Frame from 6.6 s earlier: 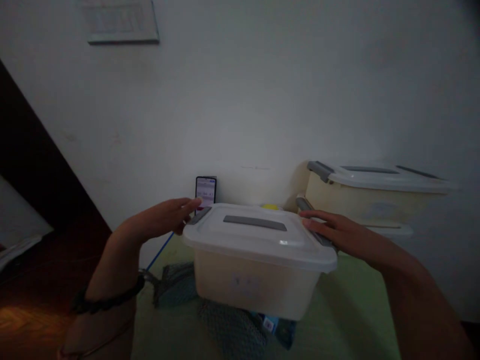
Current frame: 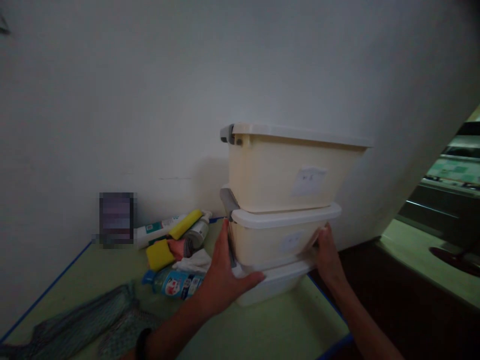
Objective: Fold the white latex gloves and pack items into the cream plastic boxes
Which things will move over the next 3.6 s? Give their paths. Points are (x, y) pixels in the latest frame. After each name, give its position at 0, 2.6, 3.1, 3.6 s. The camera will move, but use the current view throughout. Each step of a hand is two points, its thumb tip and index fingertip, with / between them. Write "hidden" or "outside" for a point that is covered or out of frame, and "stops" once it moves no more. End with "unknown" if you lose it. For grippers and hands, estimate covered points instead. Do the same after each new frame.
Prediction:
cream plastic box with white lid and grey latches: (289, 168) (289, 168) (255, 155) (256, 151)
left hand: (260, 273)/(224, 221) (218, 172)/(212, 165) (229, 164)/(219, 155) (232, 155)/(230, 146)
right hand: (321, 229)/(316, 212) (287, 176)/(289, 173) (284, 157)/(285, 154) (279, 154)/(281, 150)

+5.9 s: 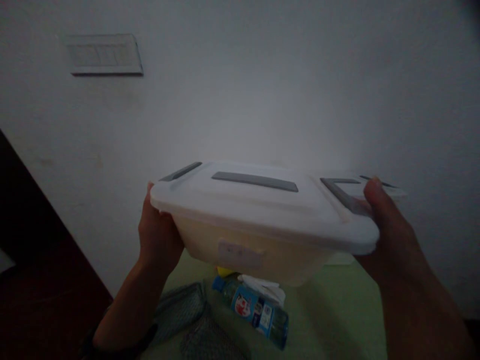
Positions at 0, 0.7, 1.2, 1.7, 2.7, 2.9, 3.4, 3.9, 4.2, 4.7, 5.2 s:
cream plastic box with white lid and grey latches: (257, 222) (242, 226) (252, 230) (269, 244) (271, 245) (271, 244) (271, 244) (271, 244) (268, 239) (283, 232) (272, 241)
left hand: (154, 180)/(190, 176) (146, 182)/(170, 172) (167, 189)/(185, 189) (173, 202)/(197, 207) (180, 207)/(193, 217) (178, 206)/(194, 218) (179, 205)/(195, 217) (182, 206)/(197, 216) (191, 201)/(200, 189) (219, 216)/(219, 204) (212, 221)/(211, 221)
right hand: (363, 178)/(309, 199) (311, 198)/(302, 220) (316, 194)/(304, 207) (334, 188)/(311, 200) (331, 188)/(308, 191) (330, 188)/(308, 190) (331, 188)/(309, 193) (330, 188)/(304, 192) (323, 197)/(316, 202) (335, 197)/(326, 218) (319, 208)/(311, 227)

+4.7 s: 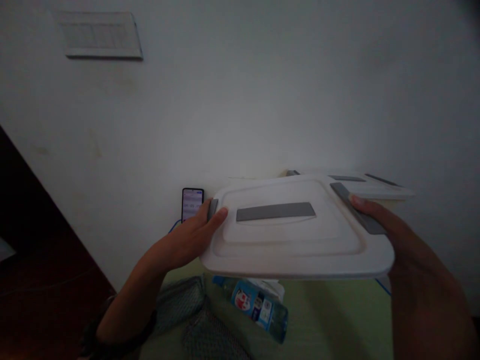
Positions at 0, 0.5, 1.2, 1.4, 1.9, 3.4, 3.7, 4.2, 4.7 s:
cream plastic box with white lid and grey latches: (289, 228) (277, 237) (235, 244) (234, 248) (239, 252) stops
left hand: (224, 211)/(222, 199) (216, 216)/(214, 215) (188, 212)/(183, 209) (191, 213)/(183, 215) (208, 219)/(202, 212) (242, 227)/(236, 223) (247, 231)/(242, 215) stops
right hand: (343, 194)/(332, 215) (326, 205)/(316, 224) (278, 227)/(296, 255) (281, 227)/(297, 260) (279, 228)/(298, 255) (279, 225)/(292, 253) (279, 225)/(293, 254) (282, 225)/(297, 254) (284, 224)/(299, 257)

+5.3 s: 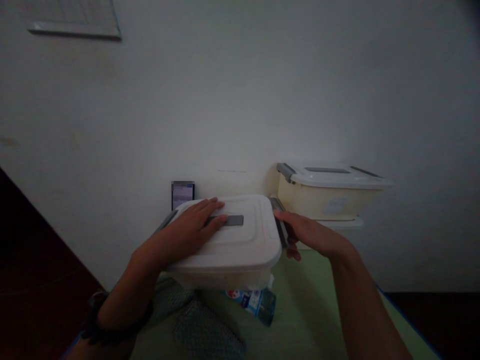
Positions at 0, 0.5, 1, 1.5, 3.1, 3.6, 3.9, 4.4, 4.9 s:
cream plastic box with white lid and grey latches: (221, 242) (222, 241) (223, 245) (224, 245) (237, 248) (235, 248) (235, 248) (235, 250) (232, 252)
left hand: (226, 219)/(224, 205) (226, 217)/(223, 205) (235, 225)/(231, 209) (236, 225)/(233, 209) (191, 209)/(191, 217) unknown
right hand: (272, 212)/(282, 245) (273, 212)/(276, 233) (260, 215)/(257, 203) (265, 217)/(260, 203) (273, 216)/(266, 207) (273, 216)/(267, 207) (273, 216)/(266, 207) (278, 215)/(268, 210) (266, 215)/(259, 212)

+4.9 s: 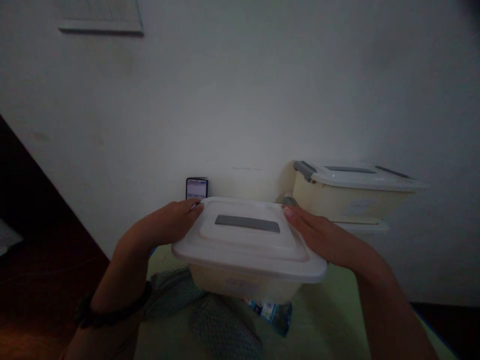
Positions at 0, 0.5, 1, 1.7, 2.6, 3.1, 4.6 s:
cream plastic box with white lid and grey latches: (247, 250) (250, 248) (251, 247) (250, 247) (252, 247) (253, 250) (264, 250)
left hand: (204, 205)/(202, 204) (205, 205)/(203, 201) (207, 205)/(204, 201) (207, 205)/(206, 202) (210, 203)/(203, 215) (207, 206)/(202, 215) (215, 197)/(214, 207)
right hand: (285, 214)/(275, 211) (282, 218)/(280, 207) (282, 218)/(281, 206) (283, 218)/(279, 207) (268, 235)/(264, 216) (265, 230)/(272, 228) (264, 224)/(281, 235)

